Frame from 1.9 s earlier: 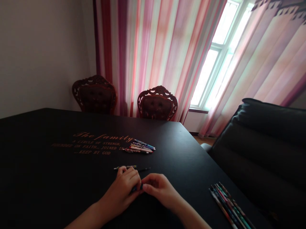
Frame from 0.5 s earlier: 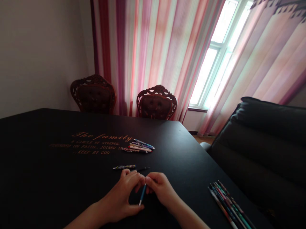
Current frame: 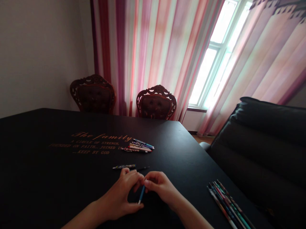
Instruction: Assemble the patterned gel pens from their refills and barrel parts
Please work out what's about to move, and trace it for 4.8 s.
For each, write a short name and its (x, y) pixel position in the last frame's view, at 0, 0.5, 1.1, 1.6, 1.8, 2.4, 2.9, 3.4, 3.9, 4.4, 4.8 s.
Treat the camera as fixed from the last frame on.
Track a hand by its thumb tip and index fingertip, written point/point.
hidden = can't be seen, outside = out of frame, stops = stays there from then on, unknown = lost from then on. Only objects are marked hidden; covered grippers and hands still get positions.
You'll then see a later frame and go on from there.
blue rubber pen grip: (142, 193) (143, 194) (143, 194) (143, 194) (143, 194) (141, 191) (138, 181) (138, 177) (134, 183) (136, 177) (136, 177)
clear pen tip section: (145, 182) (145, 182) (145, 182) (146, 182) (146, 182) (146, 181) (143, 180) (145, 176) (151, 179) (149, 174) (147, 177)
left hand: (141, 207)/(143, 189) (141, 206)/(145, 190) (141, 206)/(144, 191) (140, 206)/(144, 191) (139, 206)/(143, 191) (138, 200)/(143, 187) (139, 183)/(142, 182) (137, 175)/(134, 185) (134, 188)/(135, 180) (134, 179)/(135, 178) (136, 178)/(136, 177)
right hand: (144, 183)/(143, 185) (143, 181)/(145, 186) (143, 179)/(145, 185) (144, 177)/(146, 185) (145, 177)/(146, 183) (147, 173)/(146, 178) (144, 181)/(144, 184) (150, 173)/(150, 180) (154, 183)/(152, 178) (154, 177)/(152, 177) (152, 179)/(151, 179)

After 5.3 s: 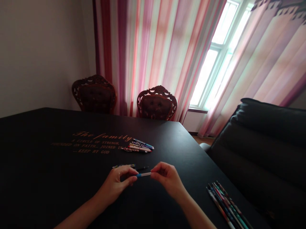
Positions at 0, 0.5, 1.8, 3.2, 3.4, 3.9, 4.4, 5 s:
blue rubber pen grip: (138, 176) (138, 178) (140, 175) (139, 179) (140, 180) (140, 181) (140, 181) (159, 163)
clear pen tip section: (146, 174) (145, 177) (148, 174) (144, 179) hidden hidden hidden (155, 163)
left hand: (138, 177)/(139, 177) (139, 180)/(139, 179) (139, 178)/(135, 179) (139, 180)/(134, 180) (140, 182)/(135, 181) (141, 184)/(136, 184) (142, 183)/(137, 184) (129, 171)/(131, 173)
right hand: (150, 176)/(153, 174) (146, 178)/(150, 177) (149, 175)/(152, 175) (144, 180)/(147, 179) (144, 181)/(147, 180) (143, 182)/(147, 181) (142, 182)/(145, 180) (161, 163)/(160, 162)

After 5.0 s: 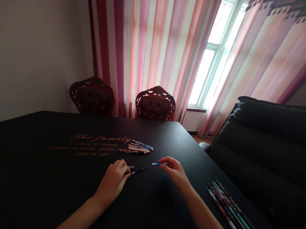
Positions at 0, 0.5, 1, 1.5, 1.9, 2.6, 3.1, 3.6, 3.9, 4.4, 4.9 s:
blue rubber pen grip: (158, 164) (158, 166) (152, 171) (153, 168) (156, 166) (149, 173) (149, 174) (148, 172) (148, 173) (149, 178) (147, 172)
clear pen tip section: (154, 164) (154, 167) (147, 171) (149, 168) (152, 166) (145, 173) hidden hidden hidden hidden hidden
black-and-white patterned pen barrel: (129, 167) (129, 167) (127, 168) (125, 168) (126, 169) (133, 174) (132, 175) (133, 173) (133, 173) (133, 176) (132, 173)
left hand: (128, 174)/(130, 175) (130, 173)/(131, 176) (133, 175)/(133, 177) (123, 170)/(128, 164) (126, 170)/(128, 168) (132, 177)/(134, 175) (132, 177)/(134, 175) (133, 174)/(133, 172) (133, 175)/(133, 173) (134, 177)/(135, 175) (133, 175)/(133, 173)
right hand: (160, 164)/(159, 163) (160, 166)/(159, 165) (154, 173)/(152, 169) (156, 170)/(154, 167) (158, 168)/(157, 166) (152, 175)/(152, 171) (151, 168)/(150, 179) (151, 170)/(151, 177) (151, 170)/(151, 180) (151, 172)/(152, 178) (152, 171)/(152, 173)

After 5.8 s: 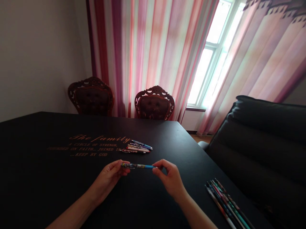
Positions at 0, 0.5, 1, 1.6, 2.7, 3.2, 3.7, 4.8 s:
blue rubber pen grip: (149, 167) (191, 159) (248, 211) hidden hidden hidden hidden hidden
black-and-white patterned pen barrel: (133, 166) (178, 148) (229, 190) hidden hidden hidden hidden hidden
brown patterned pen barrel: (128, 152) (128, 152) (128, 152) (128, 152) (128, 172) (130, 173) (130, 172) (124, 169)
black pen grip section: (141, 153) (141, 153) (141, 153) (141, 153) (141, 171) (142, 171) (143, 172) (148, 167)
left hand: (124, 161)/(129, 163) (126, 161)/(132, 166) (131, 165)/(135, 169) (129, 165)/(135, 172) (128, 174)/(132, 172) (129, 173)/(131, 175) (129, 173)/(131, 173) (121, 169)/(125, 169)
right hand: (153, 169)/(152, 169) (197, 163)/(195, 165) (258, 220)/(252, 217) (205, 181)/(201, 178) (143, 163)/(143, 178) (145, 171)/(146, 175) (145, 171)/(145, 170) (146, 166)/(146, 166)

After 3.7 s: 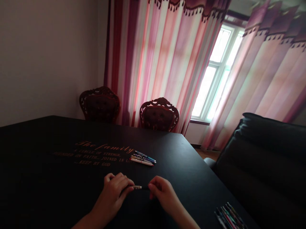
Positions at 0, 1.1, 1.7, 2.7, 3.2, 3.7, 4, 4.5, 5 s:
brown patterned pen barrel: (133, 187) (127, 182) hidden hidden hidden hidden hidden hidden (125, 181)
black pen grip section: (146, 188) (153, 183) (154, 182) (155, 180) (152, 183) (156, 178) (156, 177) (151, 182) (153, 180)
gel pen refill: hidden (136, 187) (137, 189) (139, 182) (139, 180) (139, 181) (139, 180) (138, 184) (138, 178)
left hand: (133, 188)/(134, 188) (124, 182)/(129, 182) (129, 192)/(135, 185) (129, 182)/(128, 184) (129, 182)/(129, 184) (129, 182)/(129, 185) (129, 182)/(128, 185) (132, 184)/(130, 187) (126, 185)/(130, 175)
right hand: (149, 187)/(149, 186) (151, 182)/(150, 182) (150, 186)/(149, 183) (154, 182)/(153, 179) (151, 187)/(152, 181) (156, 180)/(156, 176) (156, 179)/(157, 176) (151, 184)/(152, 180) (152, 183)/(152, 180)

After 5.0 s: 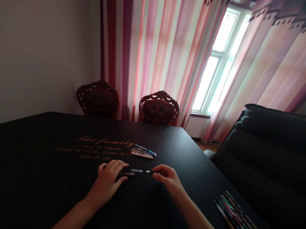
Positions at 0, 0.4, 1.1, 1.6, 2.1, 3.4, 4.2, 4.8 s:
brown patterned pen barrel: (125, 174) (128, 171) (134, 177) (132, 178) (131, 176) (130, 176) (132, 167) (160, 168)
black pen grip section: (153, 172) (158, 170) (153, 174) (150, 177) (149, 176) (148, 177) (150, 174) (176, 182)
left hand: (126, 178)/(130, 168) (126, 173)/(127, 173) (132, 179)/(133, 179) (133, 180)/(132, 178) (133, 178)/(130, 177) (133, 177)/(129, 175) (123, 163)/(128, 161) (127, 164)/(133, 166)
right hand: (152, 175)/(152, 172) (157, 172)/(157, 169) (154, 176)/(152, 173) (149, 179)/(149, 176) (149, 176)/(148, 175) (151, 173)/(150, 184) (149, 177)/(151, 175) (175, 185)/(177, 184)

